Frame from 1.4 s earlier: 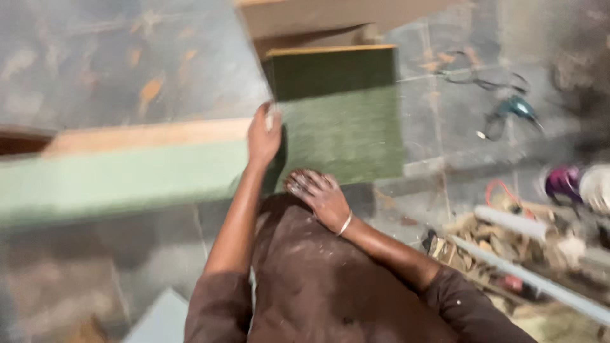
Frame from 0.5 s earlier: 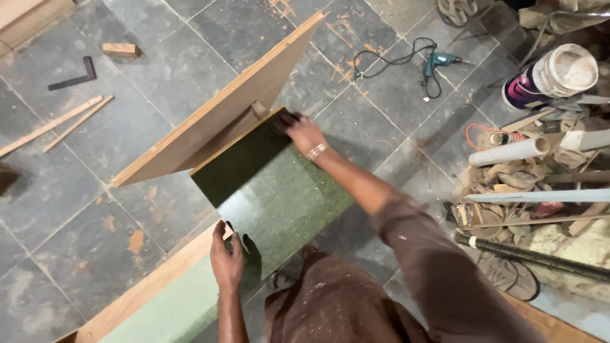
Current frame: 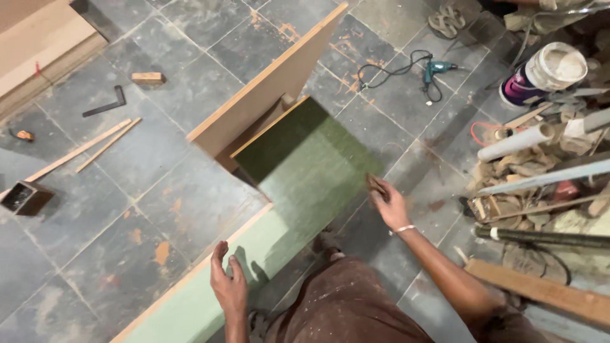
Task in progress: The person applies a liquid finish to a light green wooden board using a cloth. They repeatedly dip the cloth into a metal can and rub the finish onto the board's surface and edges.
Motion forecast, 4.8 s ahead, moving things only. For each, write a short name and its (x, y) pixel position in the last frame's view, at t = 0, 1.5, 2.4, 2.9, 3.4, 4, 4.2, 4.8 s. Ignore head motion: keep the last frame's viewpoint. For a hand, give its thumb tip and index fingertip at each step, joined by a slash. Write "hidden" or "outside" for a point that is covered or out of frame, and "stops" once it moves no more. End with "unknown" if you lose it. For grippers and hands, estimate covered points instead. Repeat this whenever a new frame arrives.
brown patterned cloth: (375, 186) outside (299, 198) (325, 160) (333, 140) (253, 276) (243, 279) (194, 333)
dark open metal can: hidden outside (303, 192) (321, 156) (319, 150) (316, 179) stops
left hand: (230, 258)/(220, 243) outside (278, 206)/(266, 170) (300, 168)/(286, 140) (301, 153)/(281, 137) (197, 276)/(204, 266) (155, 332)/(159, 321) outside
right hand: (374, 194)/(372, 181) outside (306, 199)/(307, 195) (336, 156)/(312, 150) (352, 141)/(339, 131) (258, 277)/(255, 256) (246, 290)/(244, 267) outside/(187, 336)

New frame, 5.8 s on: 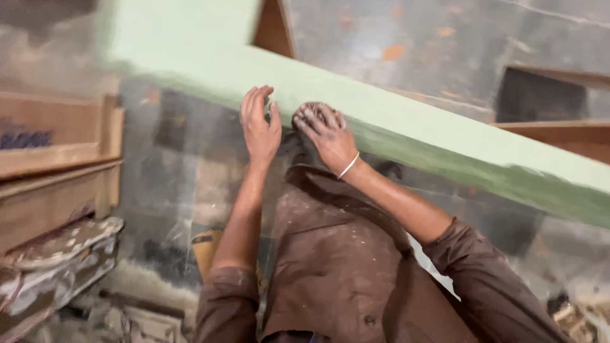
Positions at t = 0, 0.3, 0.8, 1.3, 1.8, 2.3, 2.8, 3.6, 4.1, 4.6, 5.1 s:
brown patterned cloth: (313, 116) (179, 67) (135, 63) (425, 151) outside (539, 172) outside outside outside outside outside
left hand: (276, 106)/(273, 91) (148, 100)/(144, 90) (102, 96)/(103, 85) (342, 97)/(348, 79) (513, 162)/(530, 143) (541, 140)/(538, 126) (521, 137)/(518, 125) (563, 151)/(564, 139) outside outside outside
right hand: (315, 138)/(299, 119) (181, 87)/(165, 67) (143, 84)/(119, 64) (413, 175)/(419, 143) (607, 225)/outside (528, 190)/(538, 167) (603, 206)/outside (589, 194)/(600, 170) outside outside outside

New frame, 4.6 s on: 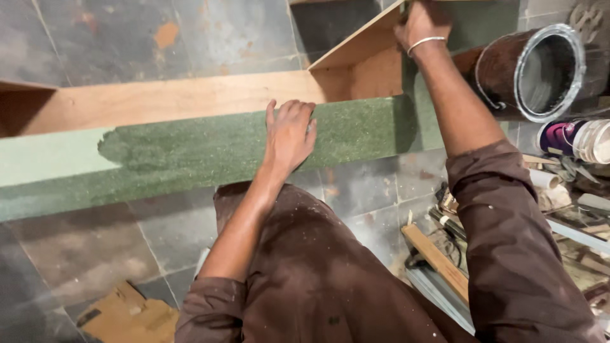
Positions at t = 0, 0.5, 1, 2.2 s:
brown patterned cloth: (408, 19) (420, 1) (418, 12) outside
left hand: (312, 124)/(311, 108) (310, 123)/(308, 105) (304, 124)/(303, 104) outside
right hand: (399, 26)/(412, 23) (396, 14)/(410, 6) (396, 24)/(413, 12) outside

